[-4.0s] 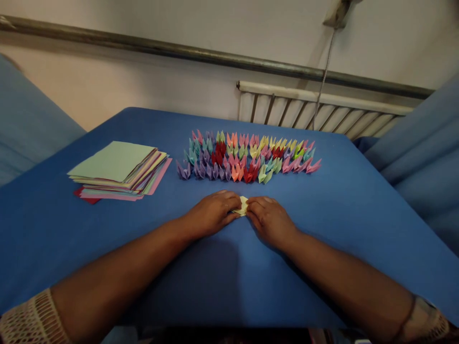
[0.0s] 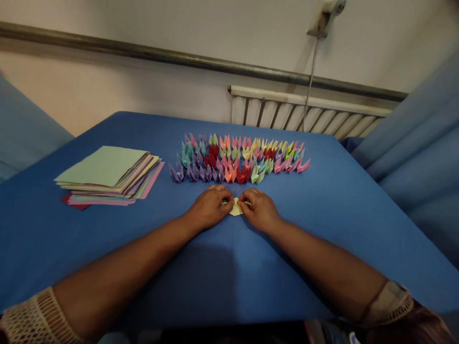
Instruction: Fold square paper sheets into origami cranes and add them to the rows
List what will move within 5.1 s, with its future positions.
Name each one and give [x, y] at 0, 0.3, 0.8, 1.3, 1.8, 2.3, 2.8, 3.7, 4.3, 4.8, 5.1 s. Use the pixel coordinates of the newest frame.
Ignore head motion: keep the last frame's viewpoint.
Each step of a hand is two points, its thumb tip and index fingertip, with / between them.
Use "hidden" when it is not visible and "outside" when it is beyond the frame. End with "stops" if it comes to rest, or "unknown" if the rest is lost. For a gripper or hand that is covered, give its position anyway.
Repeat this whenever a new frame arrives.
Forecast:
left hand: [233, 203]/[233, 206] [233, 200]/[231, 202] [232, 204]/[233, 203] [232, 206]/[232, 205] [233, 206]/[234, 208] [234, 206]/[235, 209] [233, 204]/[234, 206] [230, 219]/[231, 218] [230, 215]/[231, 215] stops
right hand: [240, 203]/[240, 204] [241, 202]/[241, 203] [237, 205]/[241, 198] [240, 207]/[241, 203] [238, 204]/[237, 206] [238, 204]/[239, 207] [240, 202]/[240, 206] [239, 218]/[239, 219] [247, 212]/[248, 215] [245, 218]/[241, 222] [245, 223]/[241, 224]

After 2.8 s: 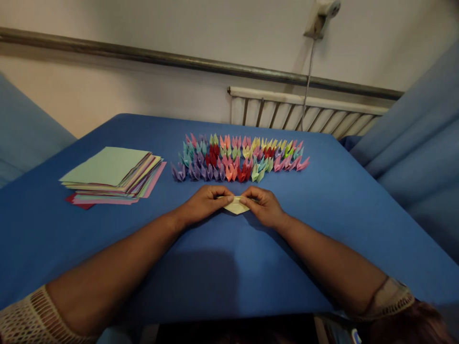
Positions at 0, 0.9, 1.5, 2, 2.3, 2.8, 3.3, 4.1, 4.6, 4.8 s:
left hand: [234, 201]/[235, 204] [231, 216]/[232, 215] [231, 212]/[232, 213] [232, 213]/[235, 214] [232, 213]/[234, 213] [233, 208]/[235, 204] [233, 206]/[234, 204] [236, 213]/[236, 215] [234, 210]/[232, 213] [233, 208]/[231, 211]
right hand: [240, 199]/[241, 204] [240, 215]/[240, 217] [248, 210]/[249, 212] [246, 215]/[242, 219] [246, 220]/[242, 221] [244, 229]/[236, 220] [245, 230]/[236, 221] [241, 212]/[238, 213] [240, 212]/[239, 213] [241, 208]/[240, 210]

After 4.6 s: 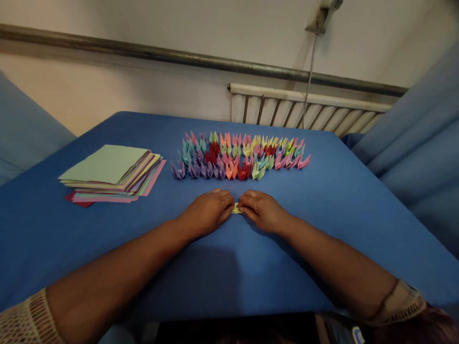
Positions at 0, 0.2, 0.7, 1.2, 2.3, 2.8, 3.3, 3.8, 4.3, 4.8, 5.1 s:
pale yellow folded origami paper: [236, 208] [237, 207] [237, 208] [237, 210] [241, 189] [239, 195] [240, 201] [239, 205] [238, 204] [241, 198] [240, 195]
left hand: [234, 208]/[232, 212] [233, 206]/[231, 210] [232, 204]/[233, 207] [238, 208]/[239, 210] [241, 187]/[238, 188] [240, 191]/[233, 194] [239, 189]/[234, 191] [234, 183]/[231, 187] [235, 183]/[233, 188] [242, 191]/[237, 191] [241, 190]/[234, 194]
right hand: [241, 210]/[239, 211] [241, 206]/[240, 208] [240, 205]/[241, 201] [239, 207]/[241, 207] [242, 186]/[246, 191] [237, 192]/[242, 197] [235, 196]/[241, 197] [234, 202]/[241, 202] [233, 201]/[238, 201] [237, 193]/[245, 196] [240, 189]/[245, 193]

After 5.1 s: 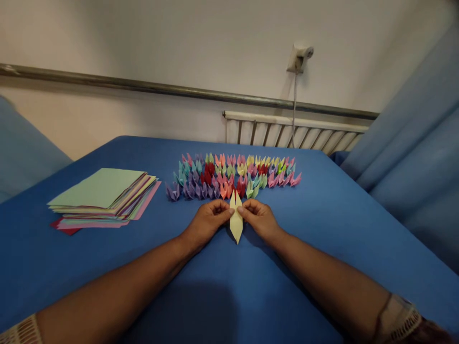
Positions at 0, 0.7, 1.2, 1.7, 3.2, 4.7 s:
pale yellow folded origami paper: [236, 216] [237, 224] [237, 229] [233, 215] [236, 209] [236, 213]
left hand: [237, 210]/[231, 215] [240, 217]/[232, 219] [244, 224]/[235, 225] [238, 209]/[230, 208] [237, 215]/[235, 206] [236, 210]/[231, 211]
right hand: [237, 210]/[242, 213] [249, 196]/[248, 206] [243, 203]/[247, 210] [236, 208]/[240, 208] [239, 212]/[238, 207] [238, 209]/[243, 210]

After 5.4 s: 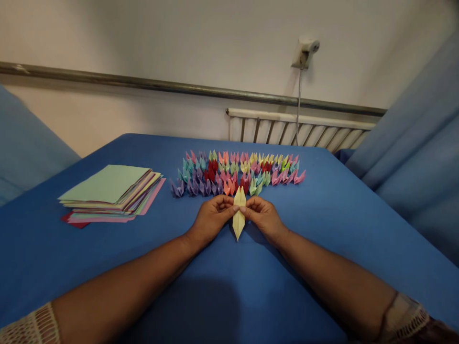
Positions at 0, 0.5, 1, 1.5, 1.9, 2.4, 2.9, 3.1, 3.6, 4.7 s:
pale yellow folded origami paper: [239, 213] [238, 219] [238, 218] [241, 215] [243, 211] [242, 209] [238, 210] [240, 208] [240, 210] [241, 197]
left hand: [241, 208]/[236, 205] [242, 209]/[239, 212] [241, 208]/[238, 211] [241, 207]/[238, 203] [240, 212]/[245, 206] [244, 222]/[241, 217] [242, 209]/[234, 207] [240, 207]/[235, 206] [236, 210]/[242, 199] [241, 208]/[240, 207]
right hand: [240, 208]/[245, 211] [243, 207]/[245, 216] [248, 200]/[243, 216] [246, 201]/[247, 215] [248, 200]/[251, 215] [248, 213]/[241, 222] [240, 209]/[244, 216] [243, 206]/[246, 214] [242, 205]/[246, 214] [243, 208]/[246, 207]

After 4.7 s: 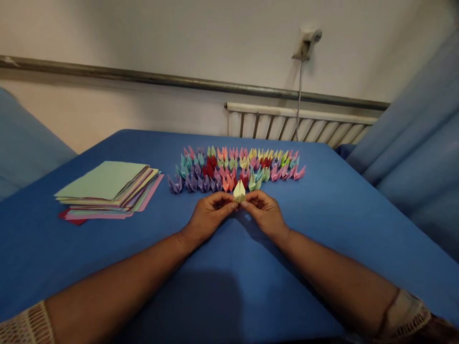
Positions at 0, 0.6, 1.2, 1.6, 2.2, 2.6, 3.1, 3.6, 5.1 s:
pale yellow folded origami paper: [240, 193] [239, 196] [240, 200] [238, 206] [241, 205] [239, 207] [235, 214] stops
left hand: [239, 204]/[238, 204] [239, 205]/[238, 206] [239, 207]/[231, 200] [240, 204]/[236, 209] [239, 201]/[238, 210] [237, 203]/[236, 215] [239, 205]/[234, 208] stops
right hand: [241, 204]/[244, 203] [241, 202]/[245, 206] [240, 203]/[244, 201] [239, 207]/[246, 214] [241, 206]/[246, 212] [240, 207]/[245, 214] [235, 215]/[241, 221] stops

